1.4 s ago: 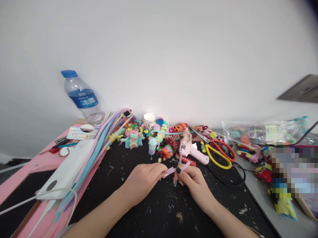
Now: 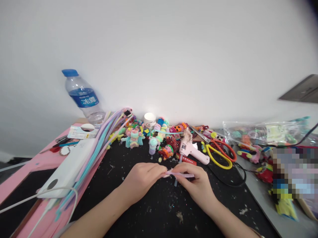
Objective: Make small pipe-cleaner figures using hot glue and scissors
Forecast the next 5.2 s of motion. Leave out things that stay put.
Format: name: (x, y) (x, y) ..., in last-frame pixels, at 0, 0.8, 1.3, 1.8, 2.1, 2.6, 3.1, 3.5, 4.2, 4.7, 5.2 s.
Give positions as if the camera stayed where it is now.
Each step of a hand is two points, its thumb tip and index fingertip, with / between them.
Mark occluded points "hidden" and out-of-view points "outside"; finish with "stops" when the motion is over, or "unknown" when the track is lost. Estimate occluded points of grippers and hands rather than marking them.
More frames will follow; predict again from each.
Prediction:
lilac pipe cleaner: (173, 173) (172, 174) (171, 175) (169, 171) (168, 170) (163, 166) (158, 162) stops
pink hot glue gun: (188, 148) (188, 148) (188, 148) (188, 148) (188, 148) (188, 148) (188, 147) (197, 149) (186, 162) stops
left hand: (165, 173)/(165, 177) (165, 175)/(166, 178) (163, 173)/(164, 180) (168, 174)/(169, 170) (168, 172)/(172, 174) (161, 158)/(163, 160) (159, 155)/(160, 158) (160, 157)/(162, 162) (159, 157)/(159, 165) stops
right hand: (174, 174)/(171, 174) (173, 174)/(171, 177) (172, 175)/(170, 177) (173, 172)/(173, 176) (171, 174)/(171, 181) (188, 161)/(184, 155) (193, 155)/(195, 142) (191, 155)/(189, 149) (184, 169)/(188, 171) (184, 168)/(186, 170) (186, 166)/(186, 169)

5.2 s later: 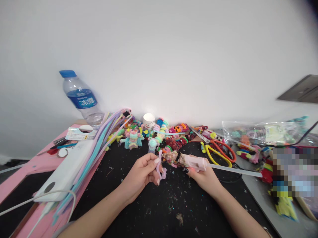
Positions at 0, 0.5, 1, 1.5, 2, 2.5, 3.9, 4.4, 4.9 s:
lilac pipe cleaner: (159, 165) (159, 165) (160, 166) (159, 165) (165, 167) (165, 166) (164, 167) (164, 167) (167, 169)
pink hot glue gun: (187, 161) (187, 159) (188, 159) (186, 149) stops
left hand: (160, 158)/(160, 167) (161, 159)/(160, 167) (162, 159)/(161, 168) (160, 159)/(160, 164) (164, 163)/(166, 167) (164, 163)/(167, 164) (163, 164)/(166, 171) (162, 165)/(166, 172) (166, 167)/(167, 175)
right hand: (185, 167)/(186, 170) (185, 166)/(186, 169) (185, 165)/(187, 166) (191, 157)/(193, 141) (171, 182)/(170, 180) (174, 178)/(172, 183) (174, 180)/(173, 185) (174, 180)/(172, 185) (175, 182)/(180, 188)

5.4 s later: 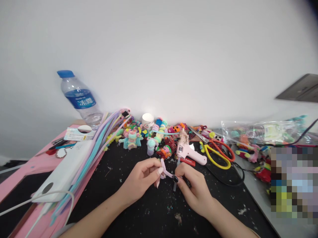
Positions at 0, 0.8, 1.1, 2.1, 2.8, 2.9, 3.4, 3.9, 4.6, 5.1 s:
lilac pipe cleaner: (165, 171) (172, 184) (172, 187) (170, 177) (169, 172) (169, 172) (169, 173) (168, 173) (167, 173) (166, 176)
left hand: (164, 168)/(164, 178) (171, 186)/(170, 194) (171, 190)/(169, 197) (169, 177)/(168, 188) (164, 172)/(164, 185) (163, 172)/(163, 185) (165, 173)/(164, 185) (162, 172)/(167, 180) (166, 173)/(165, 181) (165, 172)/(158, 186)
right hand: (178, 177)/(179, 183) (179, 177)/(181, 183) (177, 179)/(180, 185) (174, 171)/(176, 182) (176, 169)/(176, 177) (176, 169)/(176, 177) (176, 171)/(174, 175) (173, 171)/(172, 178) (172, 174)/(174, 184) (172, 178)/(173, 188)

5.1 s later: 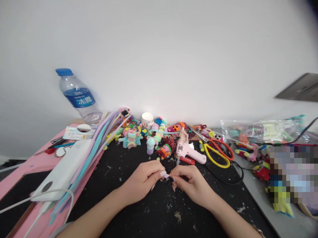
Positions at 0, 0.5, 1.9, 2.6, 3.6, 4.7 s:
left hand: (165, 171)/(158, 184) (165, 169)/(165, 180) (165, 171)/(165, 177) (166, 170)/(165, 176) (169, 185)/(164, 185) (166, 170)/(168, 175)
right hand: (171, 177)/(172, 187) (174, 175)/(169, 175) (171, 173)/(166, 174) (173, 172)/(167, 170) (173, 176)/(167, 180) (176, 171)/(176, 181)

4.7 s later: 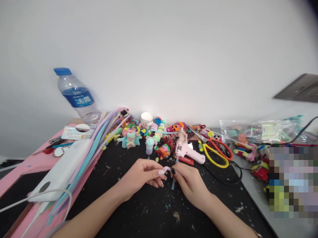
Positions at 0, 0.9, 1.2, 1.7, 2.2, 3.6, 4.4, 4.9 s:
lilac pipe cleaner: (166, 169) (166, 181) (171, 191) (170, 177) (167, 173) (170, 176) (167, 177) (166, 176)
left hand: (165, 170)/(167, 175) (166, 182)/(163, 192) (169, 191)/(170, 201) (169, 180)/(169, 186) (167, 174)/(166, 180) (170, 177)/(166, 185) (165, 176)/(161, 186) (164, 176)/(163, 185)
right hand: (174, 171)/(174, 181) (171, 181)/(176, 192) (172, 181)/(175, 189) (172, 173)/(175, 186) (172, 178)/(175, 186) (171, 179)/(172, 187) (170, 177)/(175, 185) (170, 177)/(172, 184)

